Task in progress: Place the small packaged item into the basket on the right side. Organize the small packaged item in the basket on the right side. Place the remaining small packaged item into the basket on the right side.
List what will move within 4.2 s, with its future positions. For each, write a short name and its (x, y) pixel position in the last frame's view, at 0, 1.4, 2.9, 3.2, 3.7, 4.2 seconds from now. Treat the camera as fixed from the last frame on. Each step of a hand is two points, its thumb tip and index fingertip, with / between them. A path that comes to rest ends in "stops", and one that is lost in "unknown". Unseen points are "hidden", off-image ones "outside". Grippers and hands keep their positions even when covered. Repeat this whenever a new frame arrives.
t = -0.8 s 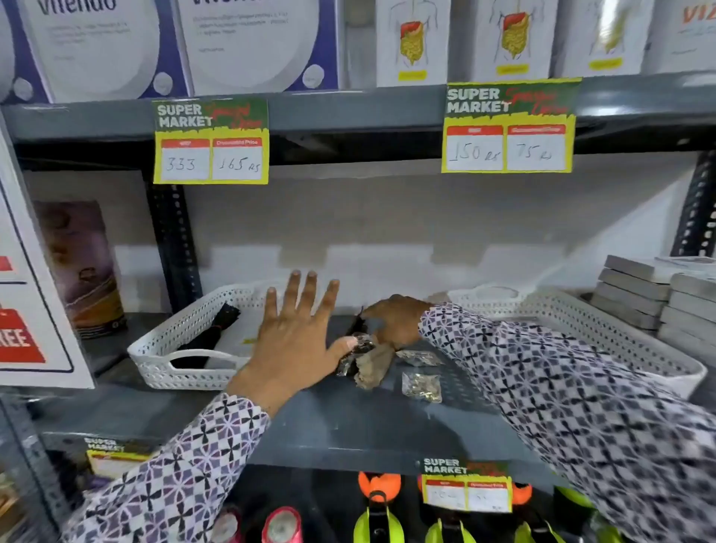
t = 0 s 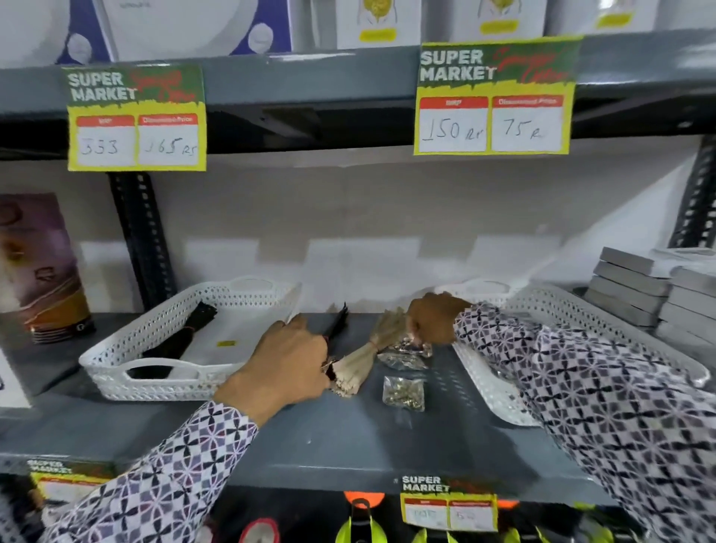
beige zipper bundle: (368, 355) (332, 357) hidden (336, 346) stops
dark zipper bundle: (333, 336) (300, 363) stops
small clear packet of metal pieces: (404, 392) (404, 392) (457, 331) (594, 361) (560, 367) (523, 374)
left hand: (321, 380)/(304, 379) (275, 331)/(267, 294) (401, 335)/(418, 320) (533, 359)/(552, 352) (531, 366)/(553, 372) (336, 332)/(355, 301)
right hand: (420, 338)/(419, 345) (330, 337)/(339, 333) (481, 329)/(464, 326) (610, 345)/(585, 349) (632, 362)/(601, 385) (440, 331)/(423, 334)

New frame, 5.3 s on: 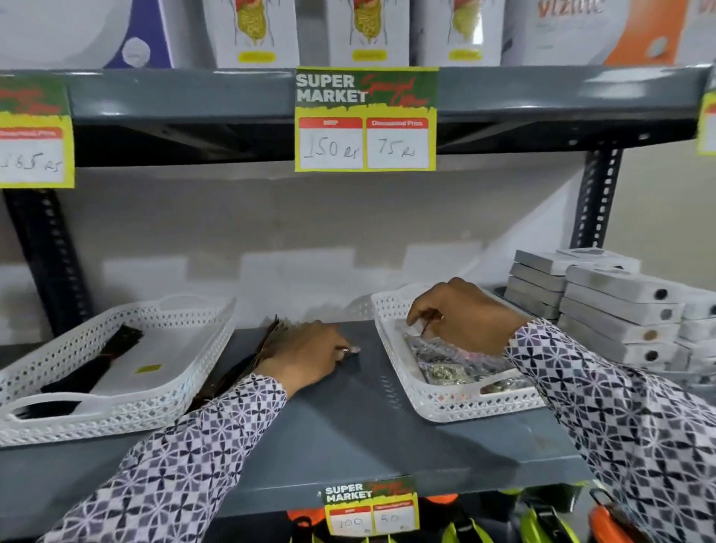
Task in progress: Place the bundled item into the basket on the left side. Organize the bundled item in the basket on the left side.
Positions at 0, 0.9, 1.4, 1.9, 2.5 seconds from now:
beige zipper bundle: (263, 353) (263, 353) (263, 353) (259, 374) (331, 376)
dark zipper bundle: (229, 375) (229, 375) (229, 375) (229, 375) (257, 342)
small clear packet of metal pieces: (349, 350) (477, 371) hidden hidden hidden
left hand: (338, 349)/(343, 356) (430, 363)/(439, 381) (281, 316)/(299, 276) (182, 346)/(207, 318) (252, 358)/(254, 347)
right hand: (438, 321)/(412, 322) (523, 351)/(494, 365) (389, 314)/(375, 299) (253, 355)/(267, 349) (318, 368)/(329, 359)

